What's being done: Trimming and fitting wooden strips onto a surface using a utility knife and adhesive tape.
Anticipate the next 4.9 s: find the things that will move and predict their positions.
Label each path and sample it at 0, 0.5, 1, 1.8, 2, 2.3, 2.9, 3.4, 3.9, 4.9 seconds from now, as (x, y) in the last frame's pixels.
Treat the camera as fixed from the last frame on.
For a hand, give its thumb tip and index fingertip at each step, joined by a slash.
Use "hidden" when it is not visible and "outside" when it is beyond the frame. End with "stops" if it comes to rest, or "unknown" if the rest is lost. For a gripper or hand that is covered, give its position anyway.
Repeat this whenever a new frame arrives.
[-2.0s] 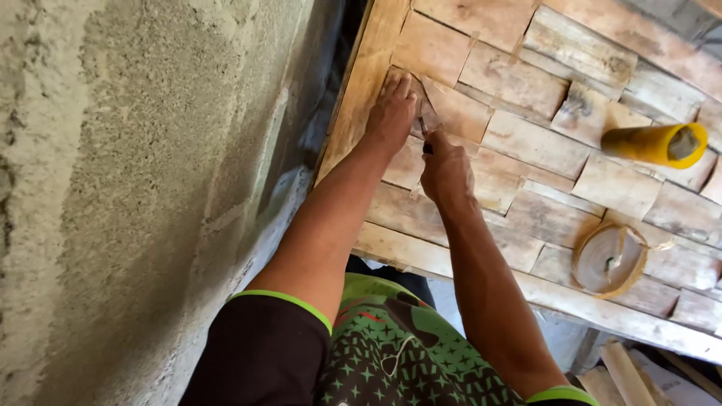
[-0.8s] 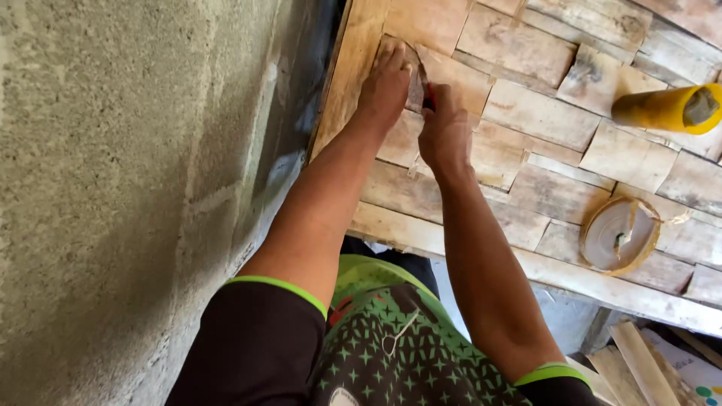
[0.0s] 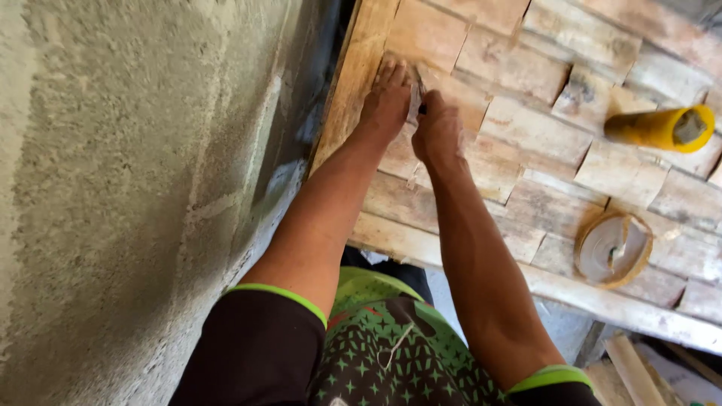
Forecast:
red utility knife: (423, 99) (425, 136) (431, 144) (496, 183) (548, 175) (555, 176) (557, 188) stops
left hand: (403, 93)/(408, 75) (401, 88)/(407, 78) (402, 90)/(404, 82) (397, 99)/(397, 87) (388, 115)/(402, 88) (376, 111)/(401, 89) (381, 110)/(404, 88) (418, 112)/(399, 86) (432, 111)/(415, 71) (441, 137)/(412, 83)
right hand: (422, 114)/(424, 105) (428, 147)/(424, 133) (425, 159)/(427, 136) (487, 185)/(493, 158) (530, 188)/(559, 165) (533, 186)/(574, 172) (415, 167)/(450, 129) (414, 167)/(447, 130) (410, 169)/(445, 131) (450, 172)/(463, 138)

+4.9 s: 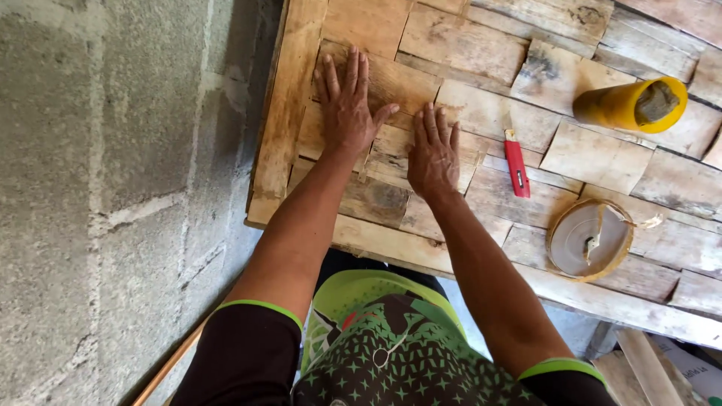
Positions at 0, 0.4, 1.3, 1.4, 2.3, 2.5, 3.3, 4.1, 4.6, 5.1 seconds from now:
red utility knife: (516, 161) (516, 161) (516, 161) (516, 161) (505, 146) (476, 131) (367, 94) (375, 105) (411, 111) (432, 126)
left hand: (397, 109)/(360, 53) (398, 114)/(356, 51) (393, 119)/(358, 51) (396, 108)/(359, 51) (389, 101)/(345, 46) (389, 102)/(344, 47) (390, 111)/(336, 49) (385, 111)/(342, 52) (378, 105)/(334, 52) (382, 107)/(336, 56)
right hand: (411, 145)/(421, 108) (422, 126)/(426, 105) (422, 119)/(431, 104) (421, 116)/(432, 103) (493, 153)/(519, 141) (477, 139)/(482, 123) (385, 104)/(371, 83) (392, 114)/(373, 92) (425, 129)/(409, 108) (435, 135)/(416, 111)

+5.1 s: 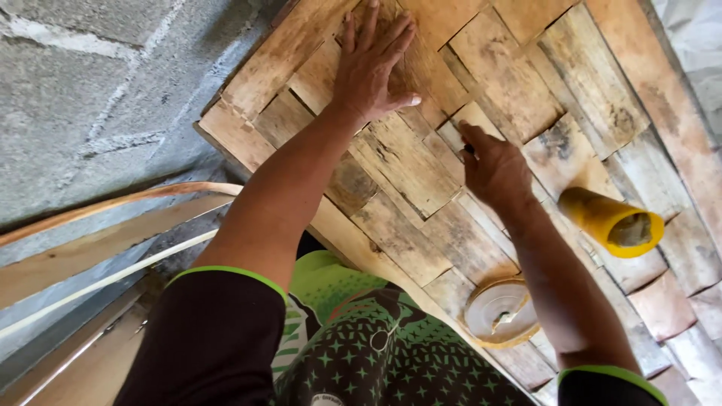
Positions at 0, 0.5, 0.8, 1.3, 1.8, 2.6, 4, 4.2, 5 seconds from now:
red utility knife: (467, 143) (464, 140) (471, 141) (482, 158) (462, 209) (436, 216) (436, 216) (436, 216) (479, 239)
left hand: (418, 98)/(412, 21) (422, 102)/(414, 21) (423, 103)/(415, 20) (423, 97)/(415, 19) (433, 95)/(425, 23) (441, 102)/(431, 34) (460, 114)/(463, 62) (463, 122)/(465, 67) (473, 136)/(469, 73)
right hand: (463, 153)/(460, 121) (469, 155)/(465, 129) (465, 153)/(466, 125) (477, 169)/(503, 134) (461, 215)/(467, 200) (485, 212)/(498, 209) (500, 212)/(515, 209) (499, 217)/(517, 215) (472, 241)/(488, 240)

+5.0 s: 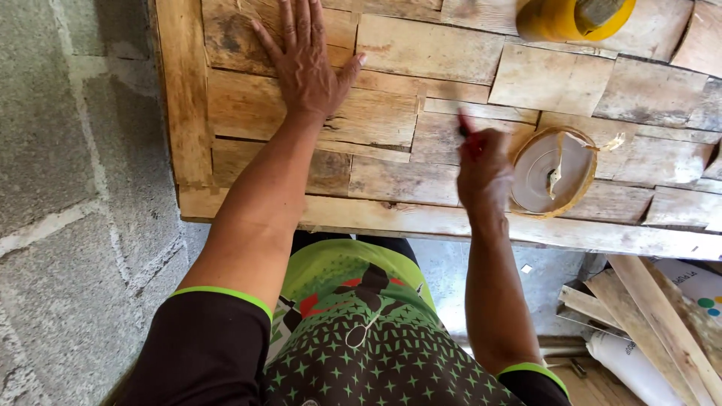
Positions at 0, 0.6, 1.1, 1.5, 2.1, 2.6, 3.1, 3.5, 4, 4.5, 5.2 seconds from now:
red utility knife: (469, 138) (494, 110) (488, 112) (484, 114) (478, 112) (478, 151) (463, 164) stops
left hand: (365, 50)/outside (366, 53)/outside (361, 52)/outside (361, 53)/outside (356, 55)/outside (359, 55)/outside (352, 51)/outside (472, 93)/(478, 37) (502, 90)/(493, 30) (481, 27)/outside (476, 22)/outside
right hand: (461, 146)/(476, 134) (487, 143)/(502, 105) (479, 139)/(496, 105) (473, 139)/(492, 108) (464, 150)/(483, 107) (476, 175)/(478, 169) (508, 162)/(519, 158) (531, 98)/(583, 46) (509, 91)/(557, 44) stops

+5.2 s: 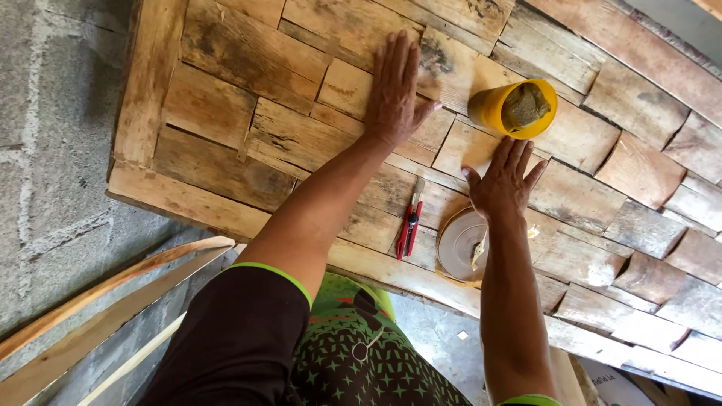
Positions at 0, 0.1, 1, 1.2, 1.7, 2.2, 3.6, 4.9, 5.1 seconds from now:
red utility knife: (412, 220) (412, 220) (412, 220) (412, 220) (412, 220) (412, 220) (412, 220) (420, 94) (411, 84)
left hand: (441, 99)/(410, 40) (440, 99)/(409, 41) (437, 91)/(417, 50) (440, 91)/(419, 48) (449, 92)/(426, 53) (445, 93)/(431, 49) (410, 72)/(415, 55) (407, 99)/(421, 67) (406, 89)/(418, 64)
right hand: (462, 167)/(512, 136) (461, 166)/(513, 135) (474, 176)/(540, 140) (529, 167)/(581, 144) (528, 127)/(552, 86) (536, 131)/(546, 86) (437, 215)/(454, 212) (412, 118)/(427, 94) (389, 123)/(417, 74)

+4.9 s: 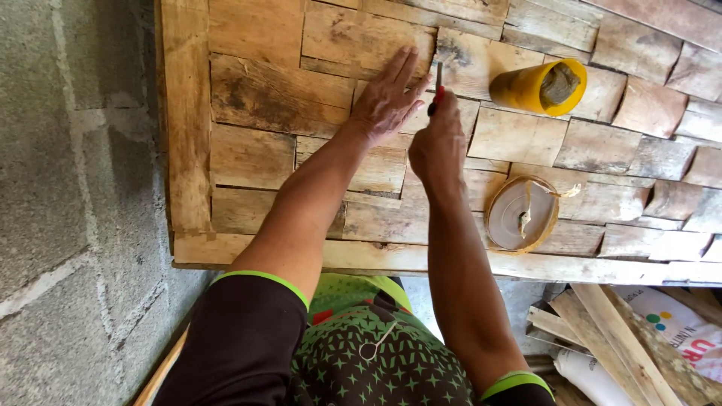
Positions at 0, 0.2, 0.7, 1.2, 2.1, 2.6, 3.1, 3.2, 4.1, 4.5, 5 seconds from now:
red utility knife: (437, 98) (427, 91) (424, 99) (428, 82) (418, 77) (472, 39) (465, 39) (460, 51) (426, 104) (431, 101) (454, 36)
left hand: (423, 104)/(431, 71) (419, 95)/(429, 70) (410, 95)/(428, 74) (401, 91)/(433, 72) (412, 101)/(417, 77) (410, 107)/(426, 81) (414, 103)/(430, 75) (410, 109)/(426, 78) (414, 114)/(424, 82) (413, 115)/(426, 83) (413, 112)/(423, 73)
right hand: (436, 123)/(447, 98) (415, 132)/(436, 82) (400, 122)/(430, 76) (415, 114)/(435, 72) (424, 121)/(426, 72) (445, 53)/(467, 52) (439, 55)/(466, 46) (445, 71)/(461, 60) (429, 125)/(436, 84) (431, 117)/(446, 81) (454, 55)/(460, 36)

